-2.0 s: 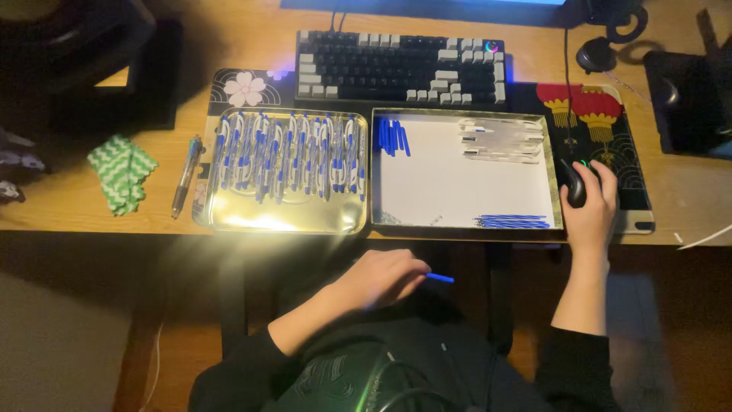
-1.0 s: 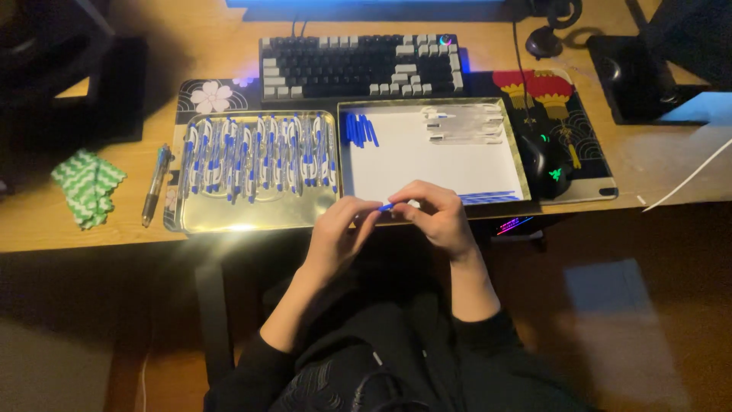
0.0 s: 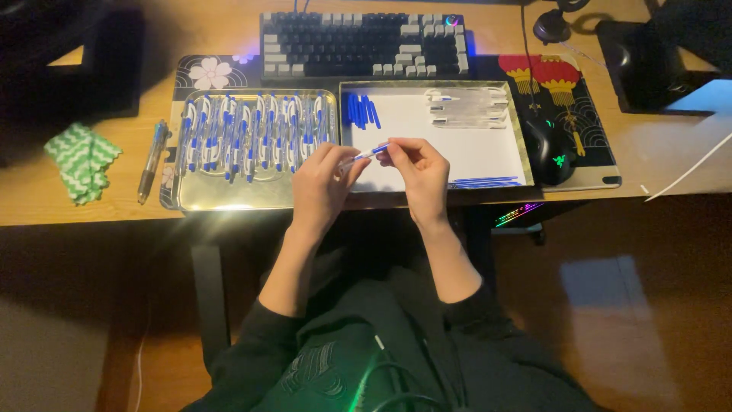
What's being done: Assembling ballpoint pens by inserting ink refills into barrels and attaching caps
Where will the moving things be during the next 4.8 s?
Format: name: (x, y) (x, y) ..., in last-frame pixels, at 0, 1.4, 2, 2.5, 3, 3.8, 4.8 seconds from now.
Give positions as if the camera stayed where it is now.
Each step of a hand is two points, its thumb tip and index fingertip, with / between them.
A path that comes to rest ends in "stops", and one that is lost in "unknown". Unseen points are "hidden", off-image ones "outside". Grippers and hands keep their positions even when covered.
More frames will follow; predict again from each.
clear pen barrel with white clip: (357, 158) (349, 161) (347, 154) (372, 183) (374, 181) (189, 120) hidden
short blue pen plunger: (380, 149) (365, 152) (364, 147) (391, 178) (393, 176) (192, 99) hidden
left hand: (364, 160)/(359, 153) (352, 166)/(356, 158) (341, 161)/(344, 155) (369, 185)/(371, 177) (362, 185)/(372, 178) (187, 133)/(186, 121) (342, 175)/(350, 171)
right hand: (389, 146)/(389, 140) (376, 181)/(368, 146) (401, 161)/(384, 156) (402, 163)/(372, 172) (407, 163)/(381, 157) (409, 167)/(393, 164) (457, 133)/(461, 125)

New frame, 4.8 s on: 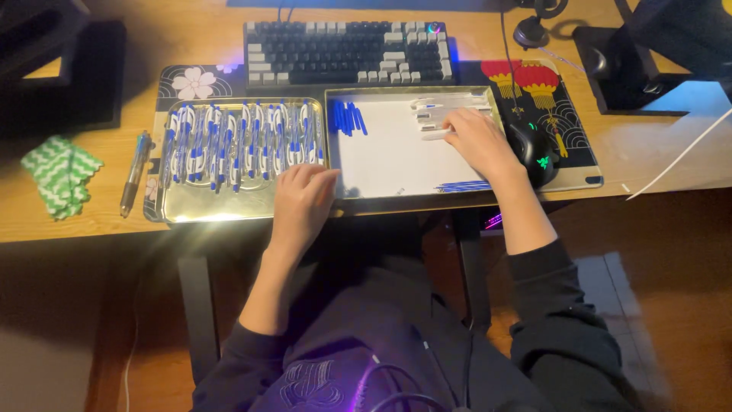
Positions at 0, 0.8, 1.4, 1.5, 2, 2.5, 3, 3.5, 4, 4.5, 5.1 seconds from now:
clear pen barrel with white clip: (451, 134) (393, 136) (302, 176) (299, 175) (308, 177) (323, 156) (345, 142) (351, 149) (364, 172) (368, 169) (374, 155)
left hand: (331, 181)/(339, 178) (352, 167)/(346, 145) (299, 162)/(299, 152) (292, 161)/(296, 150) (307, 165)/(312, 155) (342, 153)/(339, 141) (361, 148)/(357, 130) (366, 157)/(364, 142) (377, 181)/(378, 164) (383, 180)/(384, 161) (378, 163)/(388, 140)
right hand: (444, 137)/(447, 129) (397, 139)/(398, 122) (362, 191)/(358, 173) (357, 199)/(349, 176) (353, 192)/(358, 188) (370, 181)/(375, 174) (386, 139)/(383, 130) (379, 140)/(375, 137) (394, 166)/(392, 165) (404, 163)/(401, 162) (391, 147)/(387, 137)

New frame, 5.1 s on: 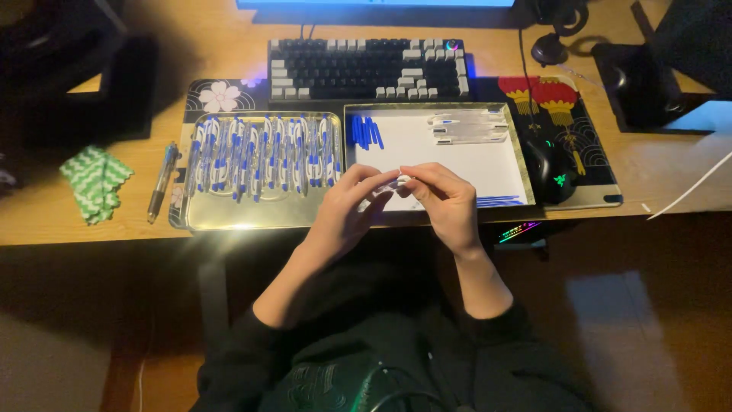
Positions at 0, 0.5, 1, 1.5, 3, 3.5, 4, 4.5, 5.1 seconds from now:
clear pen barrel with white clip: (387, 187) (397, 203) stops
bunch of blue and white pens: (264, 154) (274, 165) (273, 165) (271, 171) (273, 185) (271, 190) (272, 193) stops
left hand: (390, 194)/(400, 173) (304, 160)/(290, 138) (295, 202)/(272, 175) (236, 186)/(224, 170) (319, 214)/(295, 184) (348, 198)/(328, 168) (347, 234)/(328, 197) (282, 218)/(250, 190) (387, 222)/(400, 200)
right hand: (403, 180)/(399, 170) (420, 179)/(418, 172) (422, 178)/(420, 171) (422, 178)/(420, 172) (423, 178)/(421, 171) (424, 178)/(422, 171) (424, 179)/(421, 171) (423, 179)/(421, 172) (408, 199)/(407, 183)

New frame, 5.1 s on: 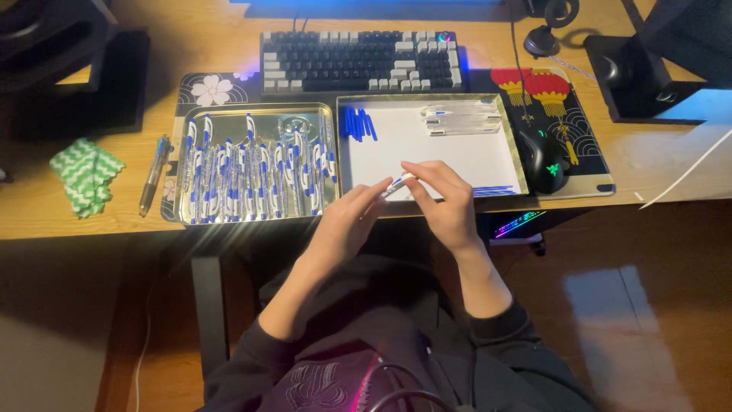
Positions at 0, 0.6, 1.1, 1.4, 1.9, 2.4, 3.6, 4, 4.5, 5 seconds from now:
clear pen barrel with white clip: (389, 190) (365, 181) (370, 184) (372, 194) (364, 197) (361, 202) (361, 201) (332, 183) (341, 186) (344, 188)
blue ink refill: hidden (471, 192) (467, 158) (446, 173) (459, 149) (445, 154) (393, 186) hidden hidden hidden
short blue pen plunger: hidden hidden hidden hidden hidden hidden hidden (370, 128) (372, 124) (378, 160)
left hand: (380, 206)/(393, 182) (360, 196)/(373, 168) (364, 207)/(381, 166) (375, 211)/(385, 179) (371, 205)/(381, 181) (373, 206)/(383, 188) (380, 203)/(382, 191) (352, 179)/(352, 164) (362, 183)/(360, 169) (365, 185)/(365, 172)
right hand: (401, 180)/(400, 164) (468, 195)/(469, 192) (464, 159)/(456, 145) (438, 159)/(425, 155) (443, 156)/(441, 144) (422, 169)/(482, 119) (416, 170)/(417, 165) (416, 140)/(412, 130) (385, 146)/(367, 133) (387, 160)/(386, 156)

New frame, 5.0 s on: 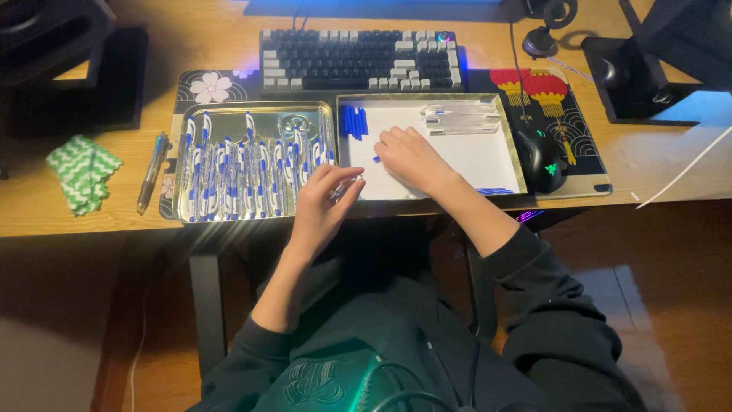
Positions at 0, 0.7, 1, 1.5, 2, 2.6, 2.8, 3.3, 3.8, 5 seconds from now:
black computer mouse: (542, 159) (542, 159) (542, 159) (542, 159) (542, 159) (542, 159) (542, 159) (533, 144) (540, 140) (551, 135)
clear pen barrel with white clip: (344, 187) (357, 201) (356, 202) (354, 203) (352, 206) (355, 207) (357, 205) (335, 207) (335, 208) (328, 199)
short blue pen plunger: (377, 159) (398, 183) (389, 190) (384, 193) (383, 192) (381, 195) (380, 196) hidden hidden hidden
left hand: (365, 184)/(366, 171) (375, 202)/(378, 188) (378, 202)/(380, 191) (376, 199)/(375, 191) (375, 200)/(377, 192) (377, 202)/(379, 193) (378, 203)/(380, 191) (316, 175)/(357, 187) (312, 175)/(336, 161) (304, 167)/(321, 150)
right hand: (387, 159)/(385, 155) (406, 176)/(408, 167) (395, 183)/(399, 173) (389, 194)/(389, 185) (386, 192)/(388, 184) (378, 199)/(382, 189) (383, 201)/(381, 190) (520, 150)/(544, 129) (534, 143)/(545, 126) (543, 142)/(560, 120)

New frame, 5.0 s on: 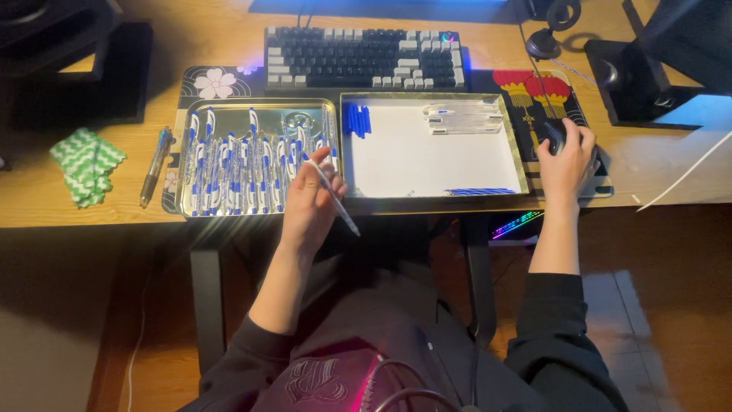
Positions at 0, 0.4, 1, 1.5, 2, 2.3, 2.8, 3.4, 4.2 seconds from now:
black computer mouse: (555, 137) (553, 138) (554, 139) (551, 139) (550, 139) (551, 140) (562, 153) stops
clear pen barrel with white clip: (333, 197) (336, 207) (327, 185) (242, 148) (283, 151) (289, 153) hidden hidden hidden
clear pen barrel with white clip: (467, 130) (467, 130) (467, 130) (467, 130) (467, 130) (467, 130) (467, 130) (462, 134) (400, 172)
left hand: (310, 165)/(327, 148) (322, 168)/(320, 150) (297, 162)/(272, 130) (247, 121)/(237, 103) (288, 140)/(278, 118) (288, 146)/(290, 132) (319, 155)/(321, 147) (334, 171)/(338, 165) (374, 185)/(371, 158)
right hand: (546, 144)/(564, 123) (544, 143)/(560, 126) (546, 143)/(558, 126) (546, 144)/(557, 126) (546, 145)/(559, 125) (546, 146)/(563, 123) (503, 125)/(497, 128) (460, 140)/(464, 134) (399, 180)/(392, 169)

